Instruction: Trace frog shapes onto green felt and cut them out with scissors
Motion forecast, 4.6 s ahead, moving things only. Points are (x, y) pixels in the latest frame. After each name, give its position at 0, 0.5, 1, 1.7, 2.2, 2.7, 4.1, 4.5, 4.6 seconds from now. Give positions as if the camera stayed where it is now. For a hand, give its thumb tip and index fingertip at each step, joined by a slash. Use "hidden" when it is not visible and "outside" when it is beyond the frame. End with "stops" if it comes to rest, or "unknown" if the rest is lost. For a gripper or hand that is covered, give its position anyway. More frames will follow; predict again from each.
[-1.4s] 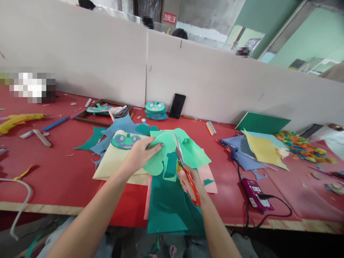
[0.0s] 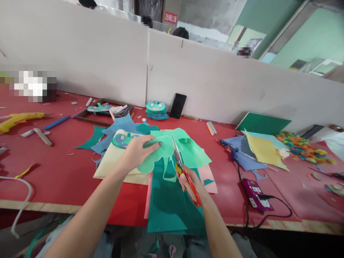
light green felt frog cutout: (156, 152) (157, 151) (156, 152) (155, 153) (167, 163) (165, 163) (163, 162) (162, 160) (161, 159)
left hand: (160, 143)/(160, 145) (159, 143)/(158, 146) (160, 143)/(158, 146) (159, 143)/(159, 145) (168, 151)/(167, 153) (169, 148)/(167, 154) (168, 148)/(163, 154) (166, 145)/(162, 153) (165, 144)/(160, 152)

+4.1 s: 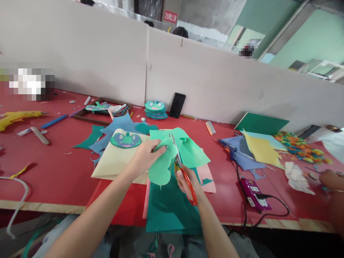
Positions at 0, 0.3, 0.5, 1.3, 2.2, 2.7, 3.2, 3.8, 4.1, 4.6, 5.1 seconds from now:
light green felt frog cutout: (162, 162) (161, 160) (159, 159) (158, 161) (156, 160) (164, 155) (156, 155) (158, 154) (159, 153) (158, 151) (158, 150)
thin light green felt offcut: hidden hidden (165, 176) (159, 180) (159, 179) (165, 178) (165, 180) (161, 181) (160, 182) (161, 180) (161, 179)
left hand: (166, 147)/(161, 154) (165, 145)/(161, 152) (163, 143)/(159, 151) (165, 147)/(163, 152) (164, 146)/(163, 152) (176, 161)/(174, 156) (172, 152)/(171, 163) (172, 147)/(168, 164) (173, 148)/(170, 164) (170, 147)/(168, 165) (169, 146)/(168, 164)
right hand: (177, 169)/(177, 176) (176, 169)/(178, 175) (176, 170)/(178, 176) (178, 171)/(177, 174) (178, 170)/(178, 176) (184, 166)/(179, 172) (181, 170)/(175, 173) (181, 168)/(174, 170) stops

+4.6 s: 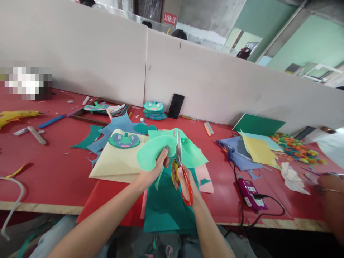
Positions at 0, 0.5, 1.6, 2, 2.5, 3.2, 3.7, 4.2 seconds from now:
light green felt frog cutout: (156, 151) (156, 150) (152, 140) (153, 141) (155, 143) (152, 140) stops
thin light green felt offcut: (159, 181) (159, 179) (159, 173) stops
left hand: (168, 147)/(166, 165) (167, 146)/(166, 164) (165, 143)/(158, 160) (164, 144)/(159, 161) (166, 146)/(159, 162) (163, 145)/(154, 160) stops

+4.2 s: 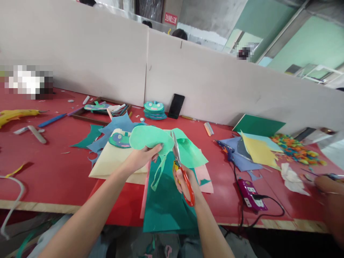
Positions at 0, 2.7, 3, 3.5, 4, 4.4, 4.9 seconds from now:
left hand: (162, 145)/(153, 159) (164, 143)/(159, 155) stops

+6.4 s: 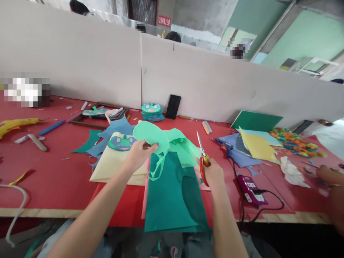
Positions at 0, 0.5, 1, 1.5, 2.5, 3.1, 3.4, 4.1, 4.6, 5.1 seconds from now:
red and yellow scissors: (204, 159) (202, 168) (207, 168) stops
light green felt frog cutout: (152, 135) (166, 140) (182, 152) (180, 144) (170, 148) (182, 142) (185, 145) (196, 149) (176, 162) (174, 163)
dark teal felt frog cutout: hidden (143, 131) (143, 131) (143, 131) (143, 130) (154, 127) (162, 142) (166, 145) (162, 153) (160, 154)
left hand: (160, 145)/(158, 145) (160, 150)/(159, 149) (158, 154)/(159, 161) (124, 145)/(126, 146) (137, 129)/(134, 128) (145, 135)/(145, 139) (154, 148)/(152, 151) (158, 151)/(156, 153) (157, 157)/(152, 160) (155, 157)/(153, 160)
right hand: (197, 159)/(204, 165) (201, 155)/(199, 155) (188, 157)/(190, 163) (183, 151)/(183, 154) (175, 153)/(176, 155) (185, 151)/(183, 152) (190, 152)/(188, 151) (199, 153)/(196, 154) (181, 155)/(179, 159) (180, 156)/(181, 162)

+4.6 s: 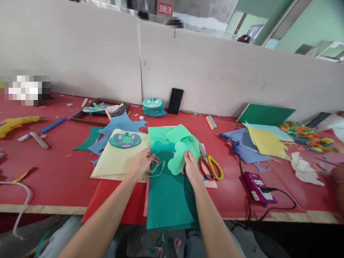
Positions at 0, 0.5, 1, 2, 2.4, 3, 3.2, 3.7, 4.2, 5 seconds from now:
light green felt frog cutout: (178, 158) (177, 160) (176, 161) (184, 150) (181, 151) (164, 140) (161, 139) (161, 139) (165, 141) (173, 153)
dark teal felt frog cutout: (163, 150) (162, 151) (161, 151) (174, 146) (177, 148) (163, 139) (160, 138) (160, 137) (164, 140) (173, 149)
left hand: (158, 153)/(154, 157) (157, 154)/(155, 156) (158, 153)/(155, 156) (170, 157)/(166, 157) (173, 161)/(170, 158) (159, 148)/(158, 148) (157, 146)/(156, 146) (156, 146)/(156, 145) (159, 147)/(157, 147) (165, 154)/(160, 157)
right hand: (184, 151)/(182, 156) (183, 152)/(184, 158) (183, 153)/(183, 158) (196, 151)/(191, 154) (192, 153)/(191, 158) (196, 151)/(198, 150) (199, 151)/(203, 154) (202, 151)/(209, 155) (200, 149)/(203, 146) (185, 153)/(186, 157)

